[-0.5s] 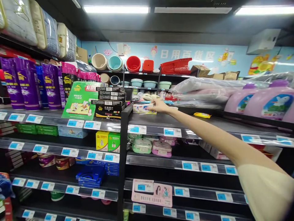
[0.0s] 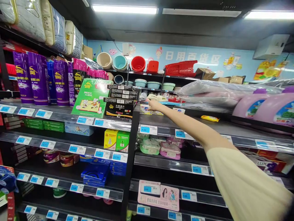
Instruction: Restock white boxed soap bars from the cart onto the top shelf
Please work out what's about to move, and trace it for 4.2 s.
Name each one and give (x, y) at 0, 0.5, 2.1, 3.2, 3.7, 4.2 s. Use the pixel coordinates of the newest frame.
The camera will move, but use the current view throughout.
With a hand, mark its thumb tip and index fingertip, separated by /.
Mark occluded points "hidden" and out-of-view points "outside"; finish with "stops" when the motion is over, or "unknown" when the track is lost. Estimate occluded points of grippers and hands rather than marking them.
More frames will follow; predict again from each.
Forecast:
white and yellow soap box: hidden hidden outside (160, 103) (159, 112) (157, 114)
right hand: (148, 111)/(149, 107) (143, 118)/(143, 116) (165, 204)/(144, 220) (164, 106)/(161, 101) (160, 111)/(158, 110) (159, 111)/(156, 110)

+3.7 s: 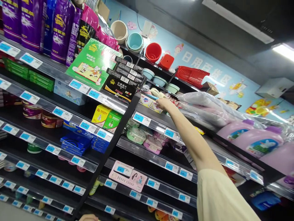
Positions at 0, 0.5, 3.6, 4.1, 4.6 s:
right hand: (158, 106)/(157, 105) (160, 105)/(157, 103) outside outside outside/(126, 220)

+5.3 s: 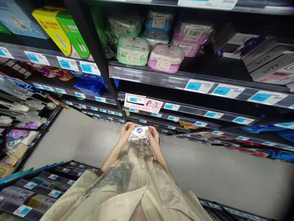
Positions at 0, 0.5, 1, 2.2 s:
white and pink soap box: (139, 132) (143, 130) (148, 135) (145, 146)
left hand: (135, 125)/(134, 126) (142, 137)/(137, 125) (145, 140)/(145, 131) (141, 146)/(145, 137)
right hand: (146, 130)/(147, 128) (150, 129)/(150, 129) (153, 133)/(140, 128) (146, 148)/(142, 134)

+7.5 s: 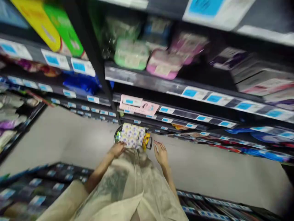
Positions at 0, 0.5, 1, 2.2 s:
left hand: (125, 149)/(127, 149) (118, 155)/(119, 153) (115, 162)/(113, 162) (128, 136)/(123, 133)
right hand: (155, 148)/(152, 146) (156, 152)/(156, 150) (143, 148)/(145, 146) (152, 167)/(153, 164)

